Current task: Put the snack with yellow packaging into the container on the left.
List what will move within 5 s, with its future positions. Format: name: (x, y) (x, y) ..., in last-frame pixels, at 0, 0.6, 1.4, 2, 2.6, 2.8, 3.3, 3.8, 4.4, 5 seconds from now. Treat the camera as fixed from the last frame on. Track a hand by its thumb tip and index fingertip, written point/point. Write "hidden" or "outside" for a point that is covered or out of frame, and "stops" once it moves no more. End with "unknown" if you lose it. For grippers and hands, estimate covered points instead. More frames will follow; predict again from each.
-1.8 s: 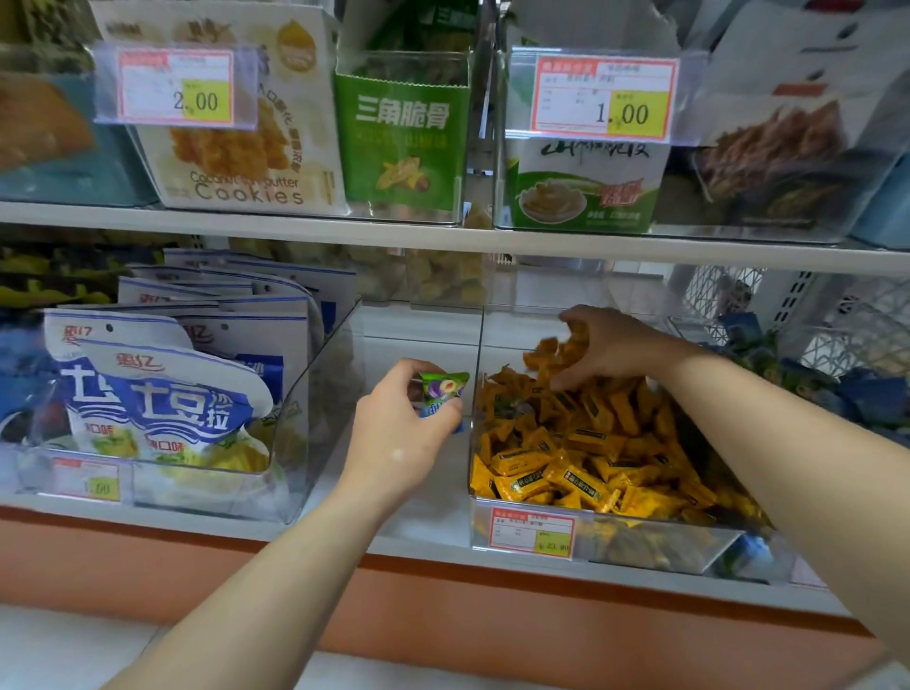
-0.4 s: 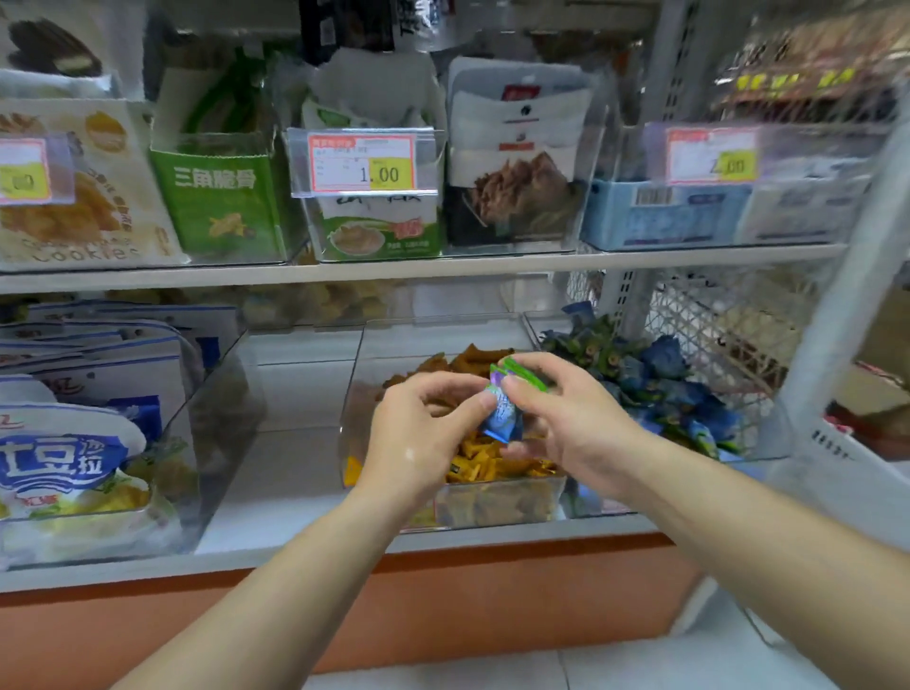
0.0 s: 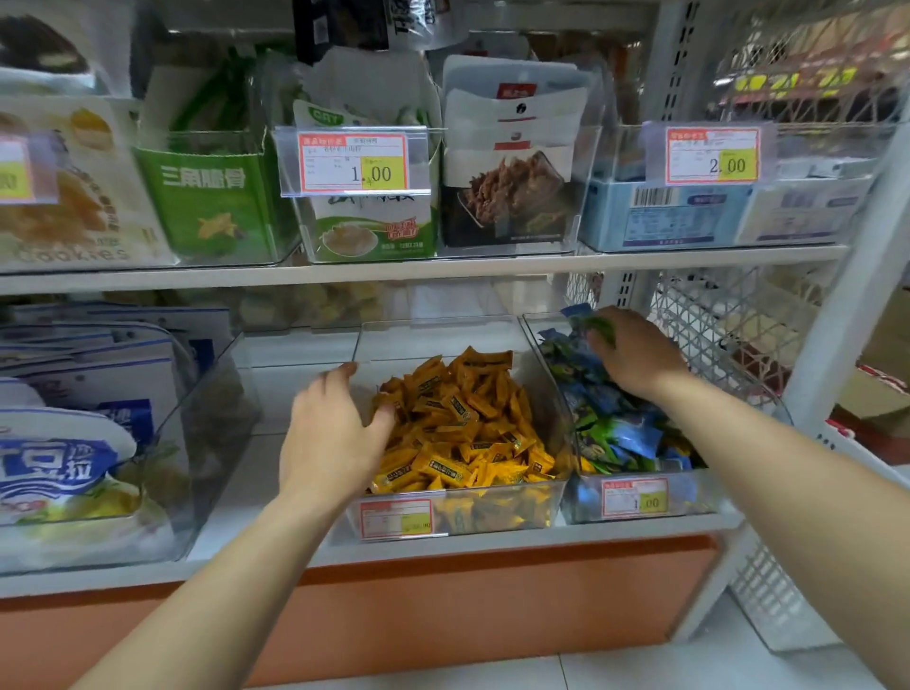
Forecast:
blue and green snack packet: hidden hidden hidden hidden hidden (377, 449) (378, 421) (375, 452) (618, 339) hidden
pile of yellow snack packets: (462, 427) (429, 431) (440, 428) (457, 437) (450, 421) (451, 421) (465, 424) (465, 424) (465, 424) (464, 415)
left hand: (384, 403)/(353, 366) (354, 445)/(347, 406) (355, 443)/(348, 411) (357, 444)/(348, 413) (353, 446)/(344, 417) (354, 448)/(345, 422) (355, 445)/(347, 423) (355, 439)/(345, 415) (462, 428)/(466, 408) (542, 474)/(535, 427)
right hand: (589, 328)/(591, 323) (356, 451)/(352, 435) (367, 488)/(367, 449) (394, 390)/(407, 339) (379, 469)/(370, 425) (384, 461)/(373, 419) (393, 409)/(383, 395) (376, 458)/(367, 436) (619, 354)/(615, 330) (553, 414)/(552, 367)

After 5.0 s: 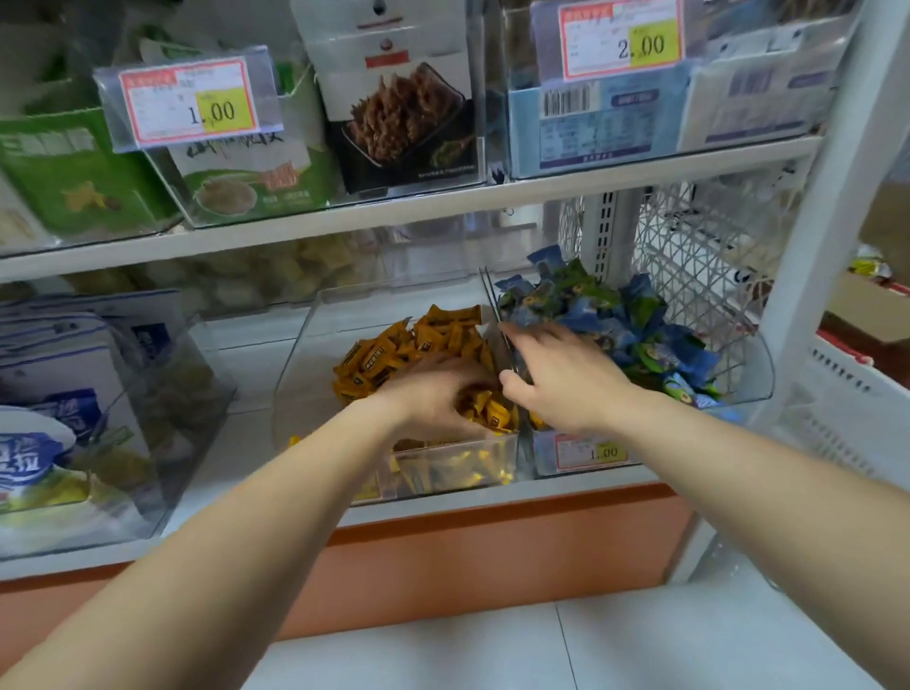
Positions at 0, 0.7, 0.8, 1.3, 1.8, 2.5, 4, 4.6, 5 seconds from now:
blue and green snack packet: hidden hidden hidden hidden hidden (481, 431) (512, 333) (562, 301) hidden
pile of yellow snack packets: (427, 377) (412, 383) (412, 383) (424, 391) (419, 385) (414, 386) (405, 403) (411, 376) (414, 378)
left hand: (495, 431)/(495, 383) (510, 415)/(508, 397) (507, 434)/(504, 405) (416, 391)/(404, 399) (492, 485)/(481, 464) (470, 391)/(473, 398) (481, 329)/(485, 319) (457, 429)/(428, 414) (476, 452)/(444, 394)
right hand: (501, 368)/(503, 318) (501, 371)/(504, 317) (502, 370)/(503, 316) (501, 372)/(504, 317) (503, 373)/(505, 316) (499, 373)/(502, 317) (510, 314)/(509, 304) (554, 307)/(561, 291) (495, 383)/(505, 320)

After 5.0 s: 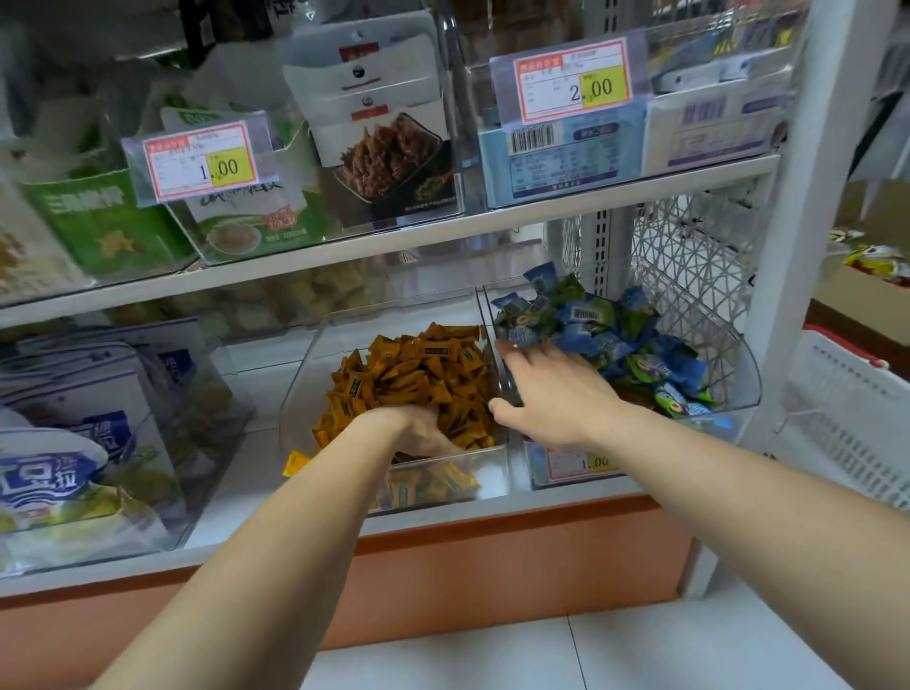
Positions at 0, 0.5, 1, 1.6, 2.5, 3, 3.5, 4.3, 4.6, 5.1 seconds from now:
blue and green snack packet: hidden hidden hidden hidden (482, 362) (544, 325) hidden hidden hidden hidden
pile of yellow snack packets: (415, 394) (416, 395) (419, 396) (422, 396) (426, 410) (426, 410) (437, 408) (389, 408) (433, 412) (429, 416)
left hand: (475, 464)/(447, 409) (487, 415)/(483, 416) (482, 412)/(466, 397) (448, 409)/(446, 415) (463, 349)/(460, 333) (433, 395)/(432, 383) (479, 354)/(470, 341) (428, 401)/(420, 397) (468, 359)/(462, 342) (466, 389)/(469, 367)
right hand: (488, 397)/(498, 336) (489, 396)/(499, 334) (488, 393)/(498, 333) (488, 394)/(497, 334) (476, 351)/(477, 327) (533, 334)/(554, 337) (486, 365)/(484, 328) stops

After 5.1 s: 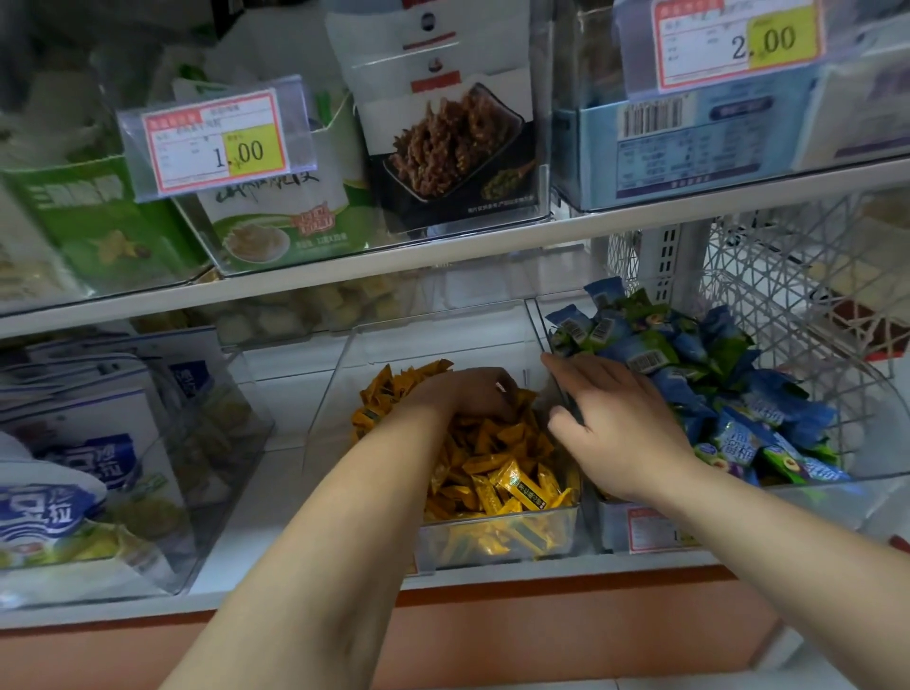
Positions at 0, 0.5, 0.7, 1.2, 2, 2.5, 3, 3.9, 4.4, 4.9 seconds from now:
blue and green snack packet: (501, 382) (501, 379) (476, 369) (439, 386) (522, 393) (538, 393) (649, 299) hidden hidden hidden
blue and green snack packet: hidden hidden hidden hidden hidden hidden hidden hidden (459, 356) (524, 368)
left hand: (512, 417)/(514, 390) (528, 405)/(517, 396) (520, 380)/(486, 385) (464, 383)/(444, 377) (512, 362)/(496, 361) (502, 364)/(501, 357) (484, 399)/(482, 387) (467, 395)/(462, 384) (458, 362)/(466, 354) (498, 364)/(491, 342)
right hand: (554, 405)/(545, 350) (554, 405)/(546, 349) (553, 405)/(545, 351) (543, 408)/(551, 359) (528, 395)/(538, 366) (539, 397)/(541, 365) (635, 317)/(628, 269) (538, 386)/(546, 349) (537, 386)/(550, 340) (524, 354)/(528, 325)

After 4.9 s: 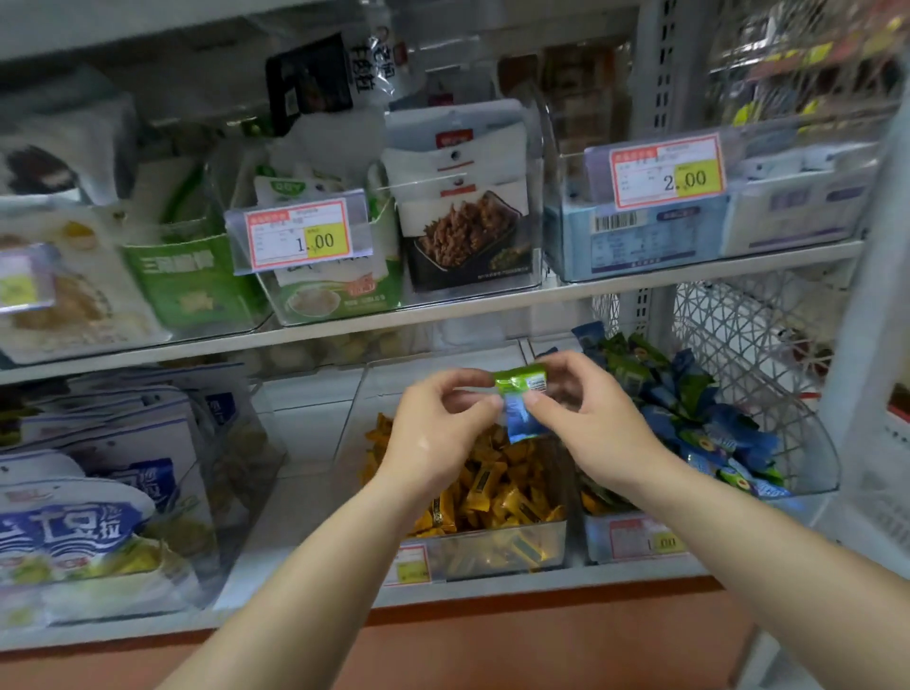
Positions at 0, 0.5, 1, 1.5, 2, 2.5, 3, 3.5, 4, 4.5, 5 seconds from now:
blue and green snack packet: (522, 401) (611, 348) hidden hidden hidden hidden hidden hidden hidden hidden hidden
pile of yellow snack packets: (476, 484) (476, 484) (459, 478) (498, 469) (473, 476) (486, 471) (476, 460) (478, 472) (491, 467) (483, 464) (474, 468)
left hand: (500, 398)/(494, 380) (353, 464)/(311, 421) (384, 520)/(357, 460) (389, 517)/(358, 447) (357, 498)/(352, 447) (356, 499)/(352, 449) (352, 507)/(349, 449) (357, 500)/(348, 449) (359, 500)/(351, 449) (359, 504)/(349, 451) (354, 501)/(345, 455)
right hand: (521, 390)/(524, 366) (609, 346)/(615, 335) (361, 475)/(355, 436) (454, 431)/(468, 413) (377, 514)/(384, 487) (392, 434)/(398, 425) (373, 512)/(390, 446) (381, 488)/(392, 451) (434, 410)/(437, 389) (380, 509)/(421, 433) (389, 474)/(391, 460)

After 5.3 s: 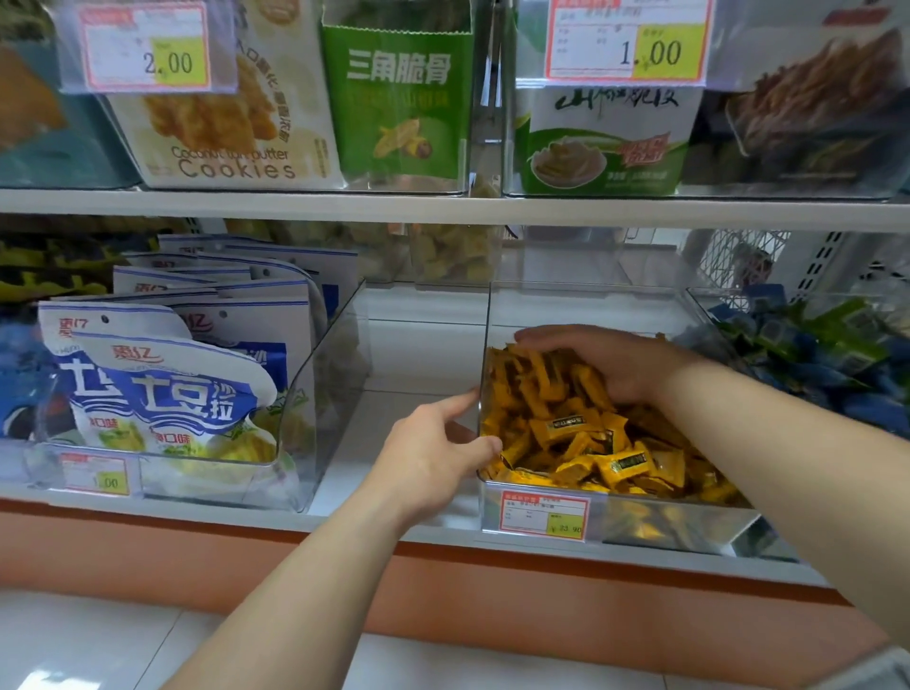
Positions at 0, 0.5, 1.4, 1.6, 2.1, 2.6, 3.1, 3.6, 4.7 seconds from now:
pile of yellow snack packets: (586, 431) (596, 423) (568, 410) (564, 415) (585, 416) (590, 408) (600, 407) (596, 416) (592, 409)
left hand: (499, 435)/(481, 384) (503, 429)/(491, 378) (500, 432)/(504, 401) (505, 438)/(507, 394) (522, 382)/(520, 348) (586, 437)/(550, 404) (597, 439)/(562, 394) (581, 399)/(543, 357) (642, 417)/(563, 360)
right hand: (518, 351)/(504, 353) (568, 415)/(616, 398) (538, 349)/(529, 371) (544, 331)/(529, 354) (612, 325)/(602, 322) (599, 386)/(587, 406) (577, 397)/(577, 412) (635, 335)/(622, 327) (743, 414)/(741, 349)

